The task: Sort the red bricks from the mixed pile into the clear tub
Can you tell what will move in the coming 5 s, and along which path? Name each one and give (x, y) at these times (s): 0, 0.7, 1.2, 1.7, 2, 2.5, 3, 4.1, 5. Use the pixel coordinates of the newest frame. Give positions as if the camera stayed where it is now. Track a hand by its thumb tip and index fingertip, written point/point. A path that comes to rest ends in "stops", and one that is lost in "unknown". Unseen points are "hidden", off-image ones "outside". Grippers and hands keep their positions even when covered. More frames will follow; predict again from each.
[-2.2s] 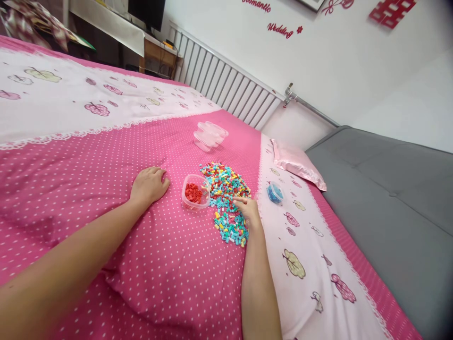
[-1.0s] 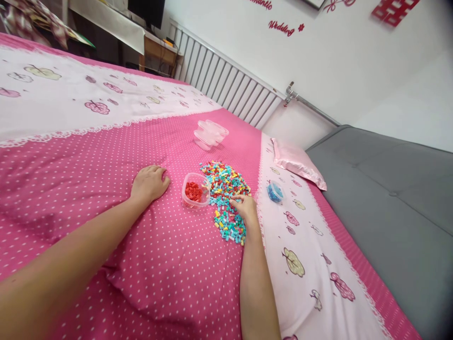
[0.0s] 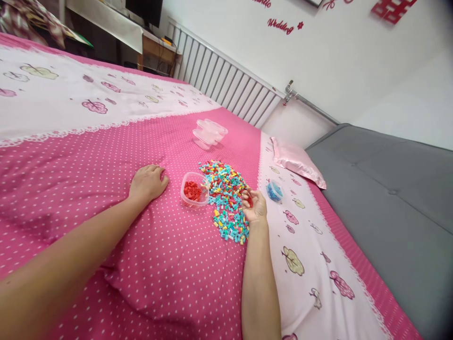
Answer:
right hand: (249, 190)/(250, 191) (231, 208)/(229, 202) (230, 206)/(230, 204) (253, 190)/(255, 188) (247, 192)/(249, 192) (235, 202)/(232, 200) (234, 205)/(235, 206) (236, 195)/(236, 196) (246, 192)/(244, 190)

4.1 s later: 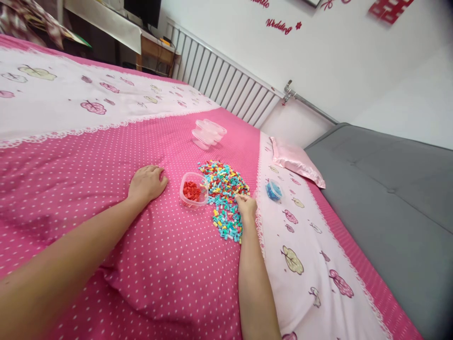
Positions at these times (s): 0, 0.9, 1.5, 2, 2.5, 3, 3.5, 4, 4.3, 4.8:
handful of small red bricks: hidden (247, 202) hidden hidden (248, 200) (243, 200) (239, 199) (228, 193) (199, 190) hidden
right hand: (235, 195)/(235, 196) (245, 192)/(243, 189) (232, 196)/(231, 195) (229, 196)/(230, 198) (250, 189)/(251, 191) (223, 195)/(225, 199) (242, 188)/(242, 186) (241, 180)/(231, 176) (232, 165)/(208, 165) (225, 194)/(222, 188)

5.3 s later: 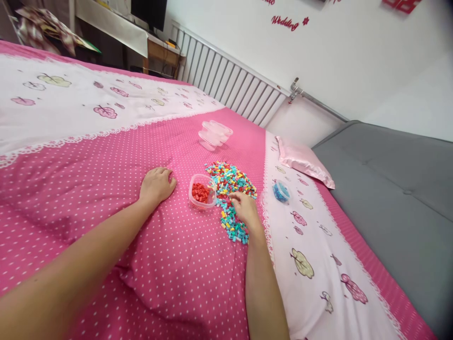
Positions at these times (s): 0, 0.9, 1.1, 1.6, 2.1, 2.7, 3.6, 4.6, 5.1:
handful of small red bricks: hidden hidden hidden hidden hidden (246, 188) hidden hidden (241, 200)
right hand: (233, 201)/(225, 197) (232, 206)/(227, 202) (231, 206)/(228, 200) (231, 206)/(227, 200) (232, 203)/(230, 201) (248, 190)/(248, 189) (220, 199)/(216, 194) (228, 193)/(230, 192) (240, 190)/(238, 189)

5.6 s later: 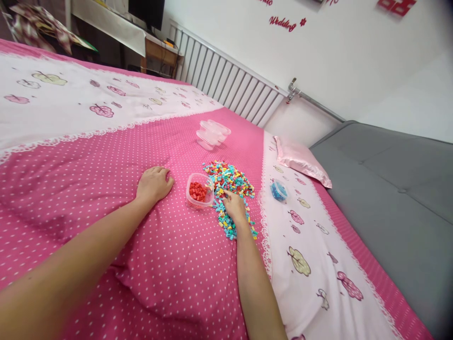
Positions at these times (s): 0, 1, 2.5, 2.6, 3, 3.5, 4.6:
handful of small red bricks: (238, 199) (236, 198) hidden hidden (248, 194) hidden hidden
right hand: (225, 198)/(223, 190) (233, 188)/(235, 190) (223, 197)/(223, 195) (223, 196)/(223, 194) (252, 187)/(251, 185) unknown

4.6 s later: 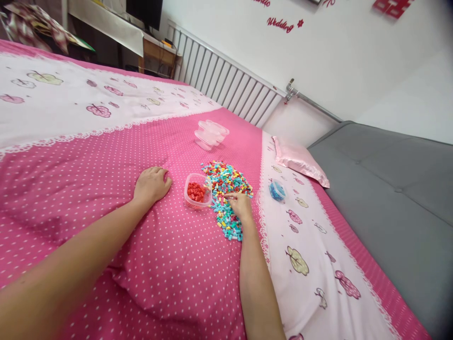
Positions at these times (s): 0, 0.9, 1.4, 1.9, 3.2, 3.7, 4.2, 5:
right hand: (231, 200)/(225, 196) (232, 192)/(231, 192) (253, 191)/(251, 188) (245, 197)/(238, 198) (237, 190)/(231, 194) (239, 190)/(231, 197) (236, 190)/(229, 200) (233, 199)/(233, 199)

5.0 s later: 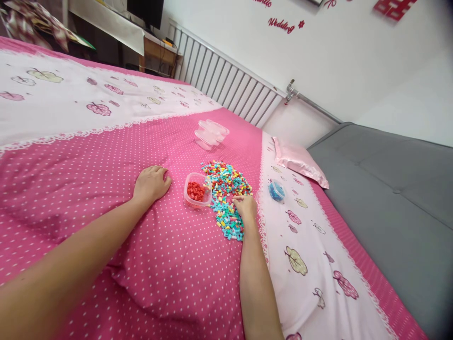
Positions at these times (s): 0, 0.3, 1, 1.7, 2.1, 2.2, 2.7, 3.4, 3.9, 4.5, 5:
right hand: (232, 199)/(233, 199) (233, 199)/(233, 199) (261, 191)/(260, 187) (224, 194)/(225, 194) (228, 193)/(226, 194) (230, 191)/(229, 193) (249, 187)/(248, 189) (241, 192)/(239, 190) (235, 197)/(233, 195) (231, 198)/(231, 196) (256, 188)/(254, 189)

